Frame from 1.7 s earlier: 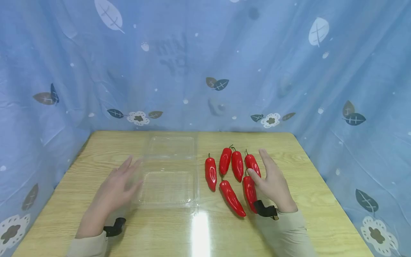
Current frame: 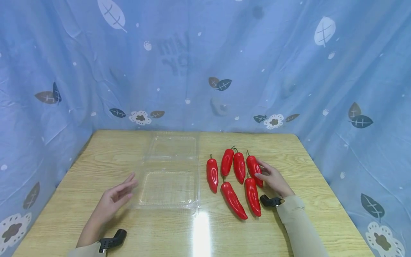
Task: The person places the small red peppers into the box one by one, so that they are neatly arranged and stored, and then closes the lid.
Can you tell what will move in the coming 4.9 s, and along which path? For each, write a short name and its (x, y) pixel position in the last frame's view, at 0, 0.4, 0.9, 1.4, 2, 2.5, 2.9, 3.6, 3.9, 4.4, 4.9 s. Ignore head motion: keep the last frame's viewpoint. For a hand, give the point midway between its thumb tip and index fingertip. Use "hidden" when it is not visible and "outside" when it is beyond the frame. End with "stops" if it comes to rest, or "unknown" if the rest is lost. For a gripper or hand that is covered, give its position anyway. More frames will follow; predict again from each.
red pepper: (254, 170) (255, 170) (257, 171) (261, 172) (262, 173) (253, 173) (241, 172) (217, 171) (209, 167) (190, 167) (172, 169)
right hand: (256, 167) (257, 168) (261, 168) (263, 168) (266, 169) (257, 169) (245, 171) (220, 170) (212, 165) (192, 164) (171, 166)

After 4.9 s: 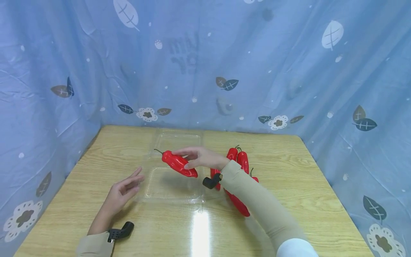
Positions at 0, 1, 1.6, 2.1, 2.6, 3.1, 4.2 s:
red pepper: (179, 164) (171, 186) (172, 193) stops
right hand: (178, 162) (168, 184) (169, 189) (169, 181) (181, 164) (209, 163) (265, 185)

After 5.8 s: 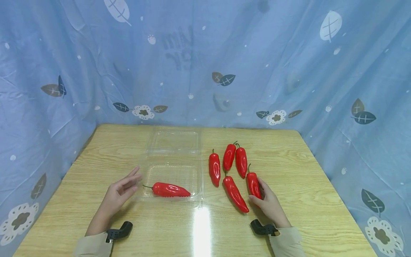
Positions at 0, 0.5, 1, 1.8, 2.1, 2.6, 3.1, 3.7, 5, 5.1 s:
red pepper: (255, 188) (257, 188) (262, 185) (257, 183) (247, 180) (226, 172) (206, 165) (190, 165) (174, 179) (174, 180)
right hand: (255, 187) (259, 187) (264, 185) (259, 181) (251, 180) (230, 174) (209, 165) (192, 165) (174, 179) (174, 180)

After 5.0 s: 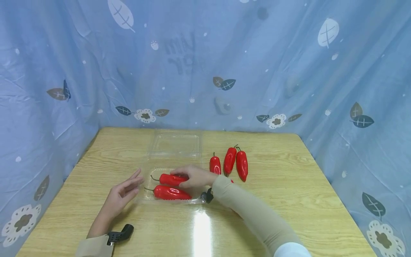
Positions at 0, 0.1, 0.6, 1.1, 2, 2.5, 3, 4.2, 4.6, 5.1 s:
red pepper: (232, 182) (232, 182) (232, 182) (232, 182) (232, 182) (232, 182) (232, 182) (232, 182) (232, 182) (232, 190)
right hand: (175, 181) (175, 182) (175, 184) (175, 182) (182, 165) (203, 162) (227, 169) (237, 192) (234, 193) (233, 194)

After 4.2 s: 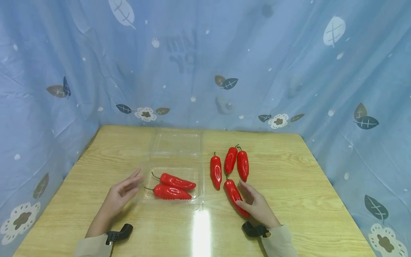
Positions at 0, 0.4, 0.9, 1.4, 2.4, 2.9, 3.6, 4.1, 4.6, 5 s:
red pepper: (236, 198) (236, 198) (235, 197) (235, 197) (239, 195) (244, 195) (243, 192) (237, 190) (218, 181) (211, 177)
right hand: (237, 192) (235, 194) (234, 195) (235, 196) (241, 195) (245, 195) (246, 193) (240, 187) (226, 179) (216, 172)

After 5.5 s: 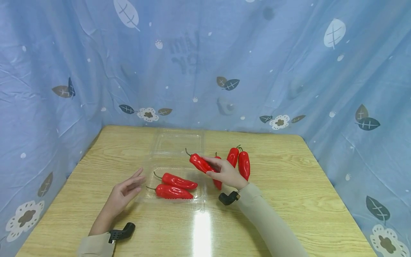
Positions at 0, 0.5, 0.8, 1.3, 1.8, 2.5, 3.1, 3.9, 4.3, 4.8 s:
red pepper: (203, 166) (194, 164) (189, 164) (184, 166) (181, 169) stops
right hand: (204, 165) (195, 164) (189, 165) (183, 167) (180, 170) (179, 172) (180, 173) (180, 168) (183, 161) (195, 157)

